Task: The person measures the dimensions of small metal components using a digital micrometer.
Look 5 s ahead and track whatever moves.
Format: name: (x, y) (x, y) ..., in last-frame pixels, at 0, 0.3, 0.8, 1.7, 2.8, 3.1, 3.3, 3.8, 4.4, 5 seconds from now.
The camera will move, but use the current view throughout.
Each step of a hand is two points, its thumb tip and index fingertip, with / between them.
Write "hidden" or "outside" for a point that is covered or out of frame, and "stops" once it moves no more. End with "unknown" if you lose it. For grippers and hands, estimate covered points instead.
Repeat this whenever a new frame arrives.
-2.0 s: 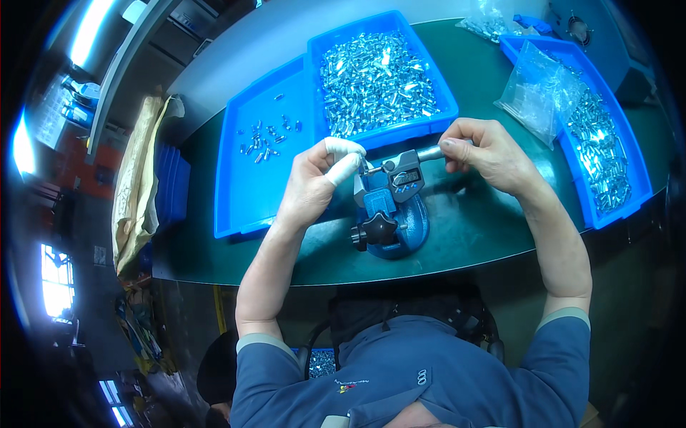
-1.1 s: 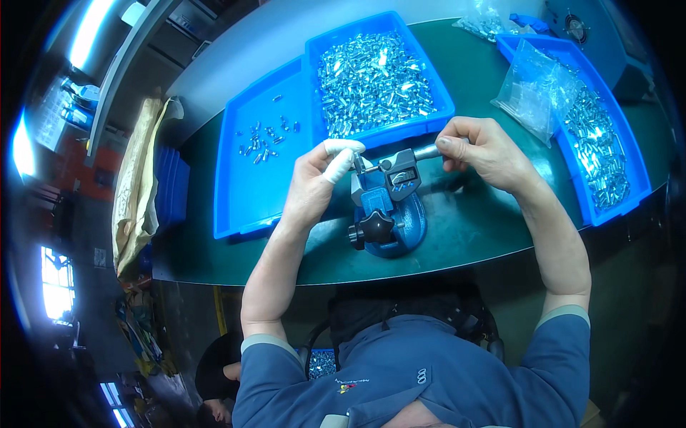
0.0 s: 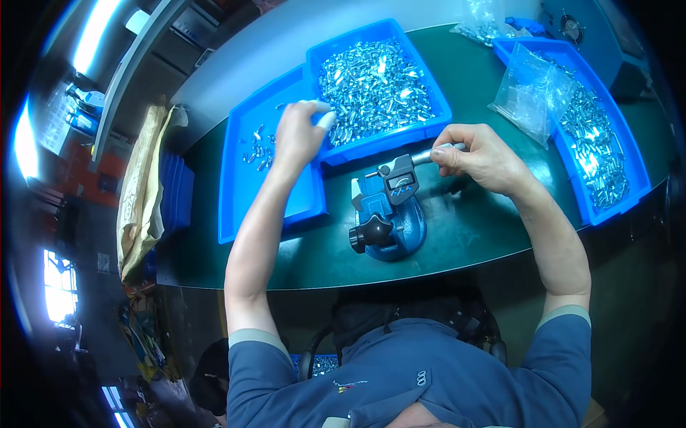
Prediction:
small shiny metal component: hidden hidden (345, 150) (357, 168) stops
left hand: (324, 116)/(318, 107) (351, 107)/(344, 101) (341, 150)/(341, 138) (350, 163)/(351, 153) (355, 166)/(354, 156) stops

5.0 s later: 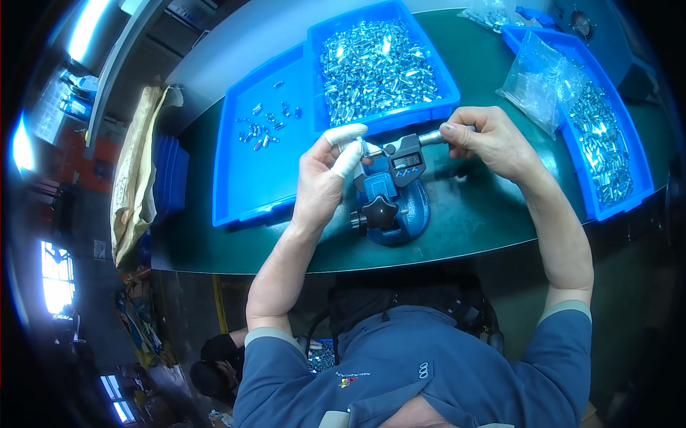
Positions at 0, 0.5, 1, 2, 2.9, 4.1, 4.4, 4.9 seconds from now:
small shiny metal component: (363, 148) (363, 145) (375, 149) hidden (263, 157) stops
small shiny metal component: hidden hidden hidden hidden (359, 98) (366, 149) stops
left hand: (359, 145)/(362, 131) (351, 135)/(362, 124) (364, 143)/(369, 131) (277, 113)/(270, 100) (355, 111)/(359, 105) (361, 144)/(371, 136) (361, 144)/(371, 137) (364, 141)/(372, 131)

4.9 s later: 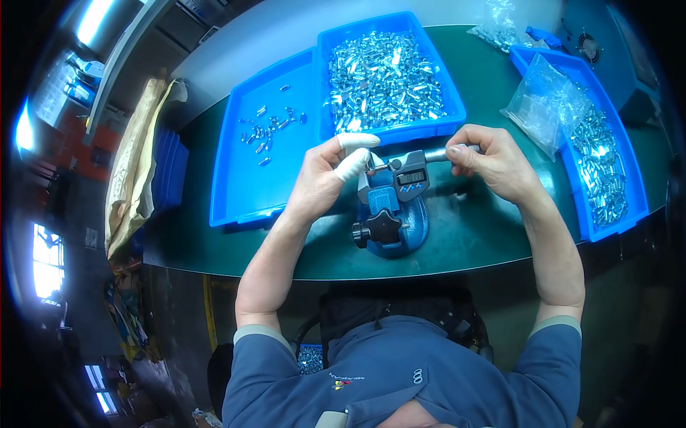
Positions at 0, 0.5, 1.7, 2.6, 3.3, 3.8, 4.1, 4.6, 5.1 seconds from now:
left hand: (369, 153)/(377, 144) (366, 153)/(373, 145) (359, 88)/(354, 82) (357, 157)/(364, 147) (362, 160)/(370, 147) stops

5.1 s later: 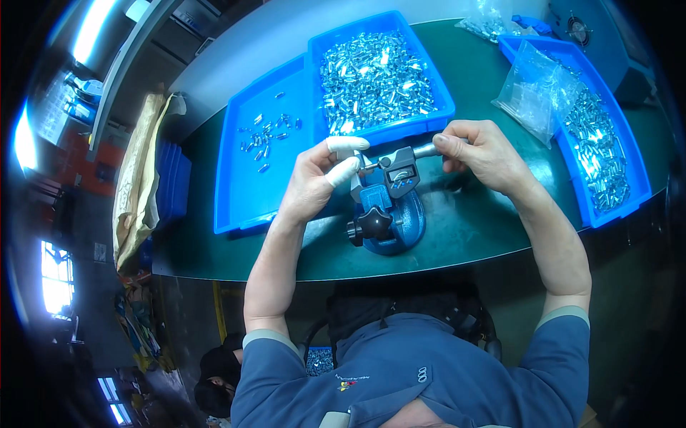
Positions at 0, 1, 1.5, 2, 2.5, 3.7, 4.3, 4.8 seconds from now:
small shiny metal component: hidden hidden hidden hidden (356, 113) (363, 160) (363, 158) (378, 162)
silver micrometer thimble: (432, 149) (432, 148) (433, 151) (433, 148) (432, 153) (433, 149) (435, 147) (446, 153)
left hand: (358, 163)/(363, 145) (360, 156)/(364, 146) (322, 139)/(322, 127) (343, 117)/(346, 105) (353, 120)/(354, 110) (358, 159)/(362, 148) (365, 164)/(363, 148) (377, 169)/(376, 152)
right hand: (436, 139)/(444, 157) (436, 137)/(444, 157) (436, 148)/(436, 153) (436, 145)/(437, 151) (436, 148)/(436, 156) (436, 146)/(438, 153) (440, 150)/(442, 148) (449, 153)/(451, 154)

